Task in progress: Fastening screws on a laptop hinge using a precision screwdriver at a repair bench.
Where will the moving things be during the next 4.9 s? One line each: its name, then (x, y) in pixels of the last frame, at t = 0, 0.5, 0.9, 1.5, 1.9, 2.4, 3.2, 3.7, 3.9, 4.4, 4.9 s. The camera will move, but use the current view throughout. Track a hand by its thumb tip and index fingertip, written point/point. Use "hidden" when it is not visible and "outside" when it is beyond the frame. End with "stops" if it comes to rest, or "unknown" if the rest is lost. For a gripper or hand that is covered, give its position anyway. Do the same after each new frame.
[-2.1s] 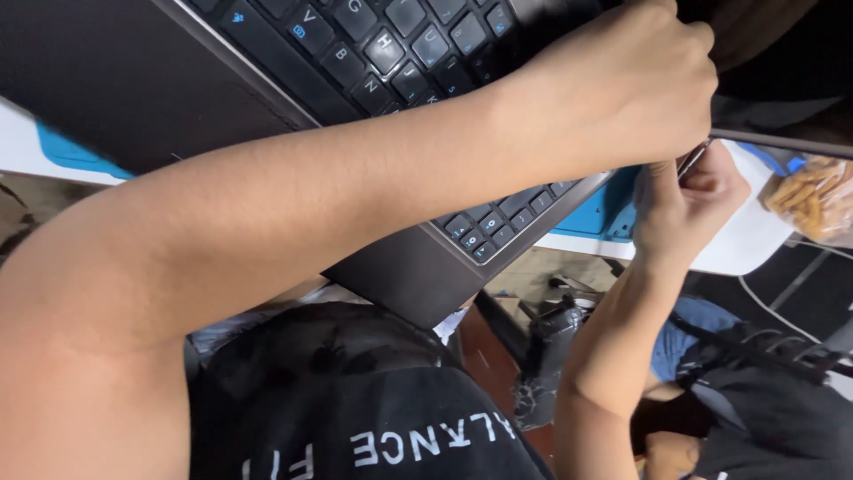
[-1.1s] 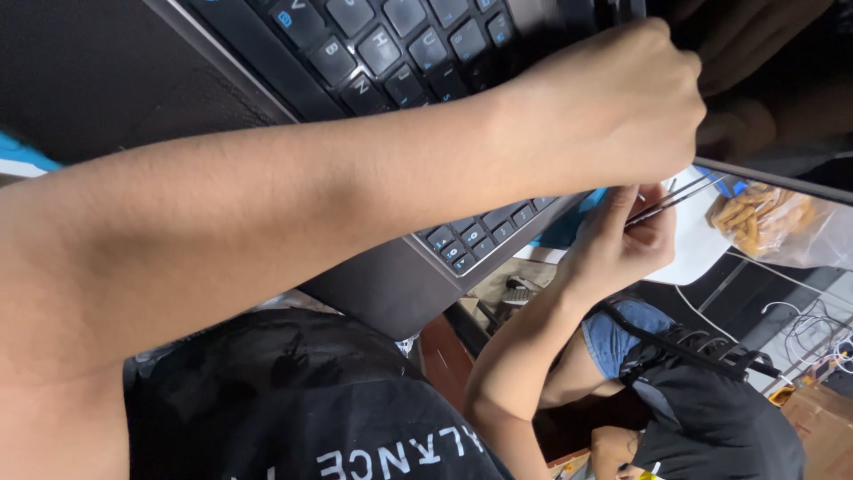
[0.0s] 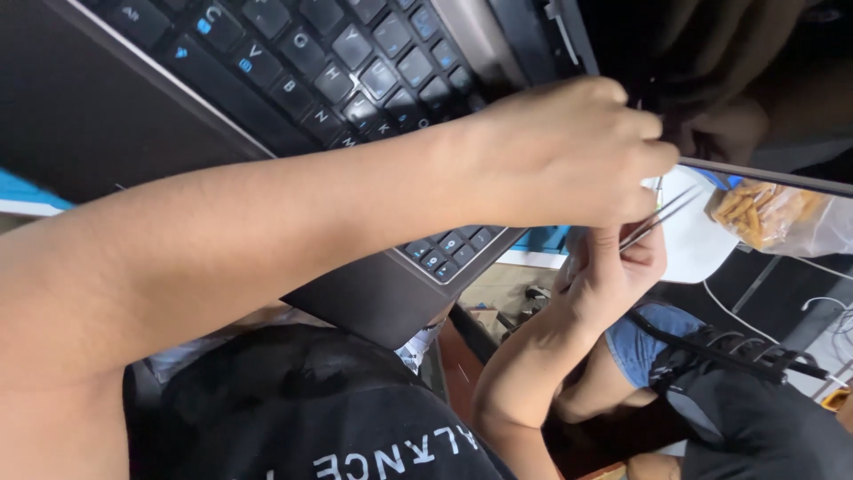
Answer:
metal tweezers: (653, 221) (656, 224) (612, 236) (601, 228) (606, 227) (587, 224) (588, 234) (587, 235) (588, 233) stops
left hand: (606, 185)/(599, 201) (623, 149)/(614, 170) (632, 127)/(615, 164) (611, 143)/(604, 175) (618, 164)/(621, 175) (608, 158)/(616, 178) (612, 137)/(590, 152) (596, 134)/(585, 153) stops
right hand: (600, 197)/(604, 233) (645, 219)/(610, 198) (599, 223)/(609, 214) (605, 238)/(570, 239) (611, 233)/(571, 235) (592, 228)/(559, 232) (623, 193)/(579, 210) stops

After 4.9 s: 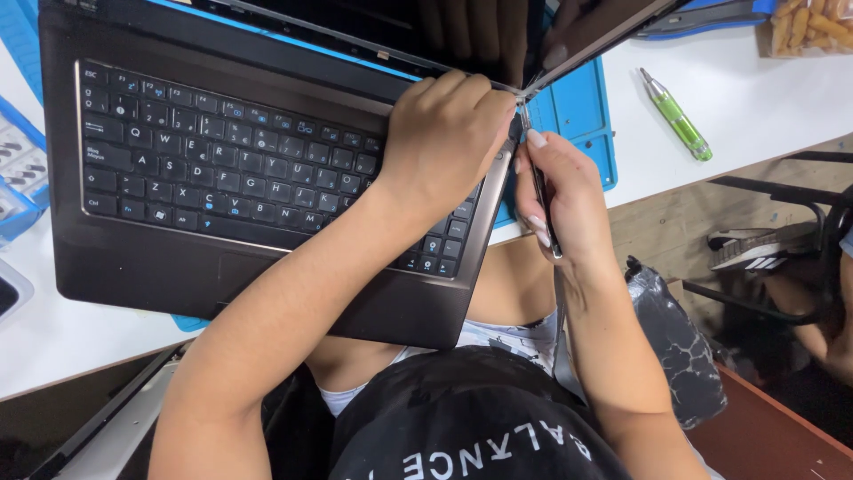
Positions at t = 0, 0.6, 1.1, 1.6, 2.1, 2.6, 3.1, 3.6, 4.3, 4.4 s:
metal tweezers: (538, 181) (538, 183) (530, 182) (541, 188) (557, 145) (546, 150) (543, 154) (543, 149) (532, 144) (531, 143)
left hand: (490, 103)/(485, 130) (494, 109)/(485, 133) (510, 95)/(490, 119) (511, 96)/(495, 117) (517, 97)/(496, 115) (516, 96)/(499, 113) (516, 96)/(498, 113) (512, 98)/(503, 114) (487, 107)/(499, 110) (488, 105)/(496, 110)
right hand: (535, 133)/(520, 172) (535, 136)/(521, 177) (530, 135)/(517, 173) (537, 140)/(522, 179) (555, 110)/(542, 130) (541, 137)/(532, 155) (541, 139)/(532, 164) (538, 147)/(544, 167) (527, 140)/(532, 173) (523, 142)/(532, 174)

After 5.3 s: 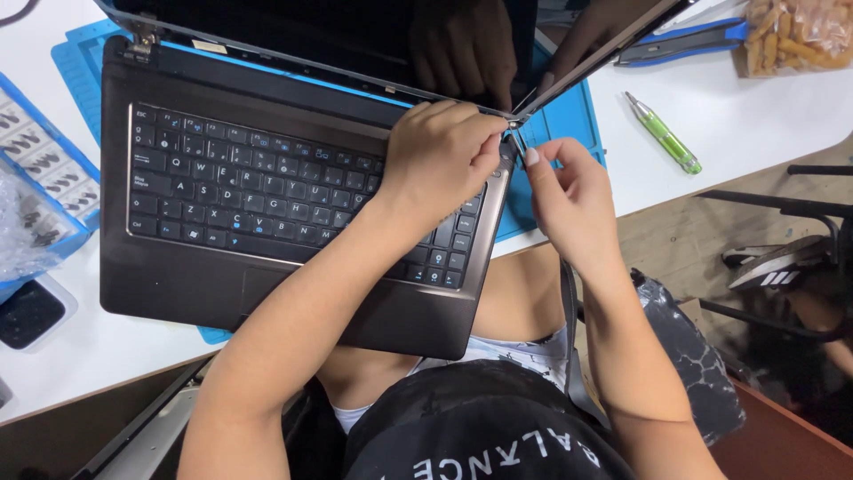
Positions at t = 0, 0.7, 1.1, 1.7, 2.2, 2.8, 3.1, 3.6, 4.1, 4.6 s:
metal tweezers: (528, 161) (524, 173) (524, 183) (519, 168) (526, 197) (528, 185) (528, 185) (531, 194) (540, 197) (543, 198)
right hand: (535, 156)/(524, 167) (530, 157)/(513, 185) (515, 157)/(510, 180) (514, 157)/(516, 180) (531, 151)/(512, 184) (519, 139)/(517, 176) (521, 140)/(520, 179) (529, 138)/(520, 181) (534, 139)/(520, 182) (536, 137)/(521, 181)

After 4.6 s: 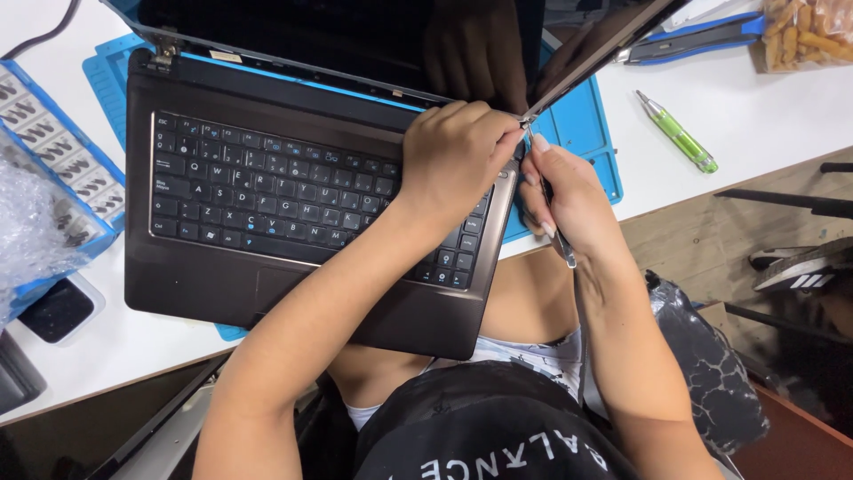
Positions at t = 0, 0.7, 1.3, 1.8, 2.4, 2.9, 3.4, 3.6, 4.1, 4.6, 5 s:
metal tweezers: (549, 197) (546, 198) (550, 198) (557, 194) (565, 160) (565, 156) (567, 157) (568, 156) (562, 170) (558, 172) (567, 171)
right hand: (542, 137)/(527, 180) (541, 138)/(523, 179) (549, 142)/(523, 180) (544, 149)/(523, 174) (537, 135)/(539, 118) (545, 130)/(541, 120) (541, 133)/(540, 121) (541, 130)/(540, 123) (530, 150)/(536, 136) (530, 152)/(545, 184) (540, 146)/(535, 132)

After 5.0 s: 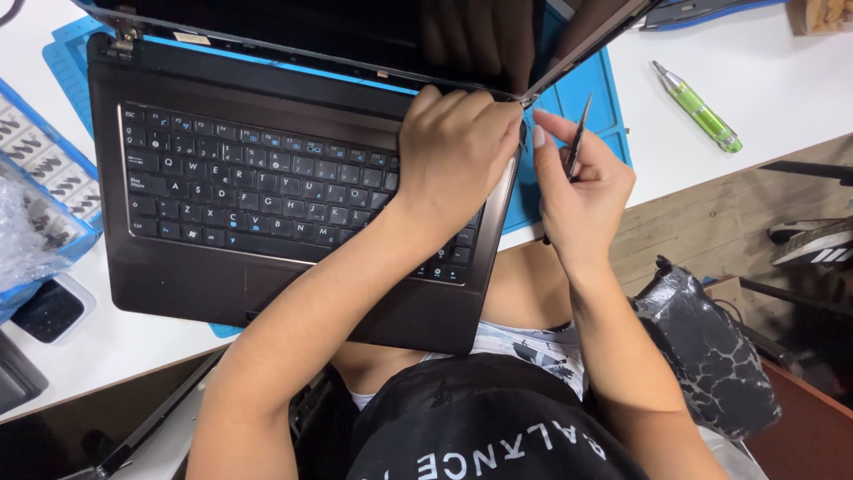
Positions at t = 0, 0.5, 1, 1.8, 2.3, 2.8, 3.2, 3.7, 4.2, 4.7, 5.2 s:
metal tweezers: (572, 159) (566, 162) (561, 160) (560, 163) (563, 163) (564, 158) (561, 154) (571, 138) (566, 136) (571, 121) (563, 121)
left hand: (507, 108)/(499, 137) (503, 106)/(501, 134) (497, 111)/(496, 139) (498, 113)/(497, 142) (494, 113)/(494, 144) (494, 112)/(496, 142) (497, 114)/(493, 139) (495, 112)/(488, 143) (490, 112)/(490, 141) (507, 115)/(506, 116) (503, 112)/(507, 120)
right hand: (542, 132)/(537, 115) (544, 137)/(537, 118) (538, 141)/(533, 115) (536, 140)/(531, 114) (540, 141)/(576, 191) (571, 132)/(534, 145) (553, 149)/(537, 141) (560, 137)/(558, 116) (565, 136)/(562, 118) (578, 123)/(576, 108) (564, 128)/(561, 114)

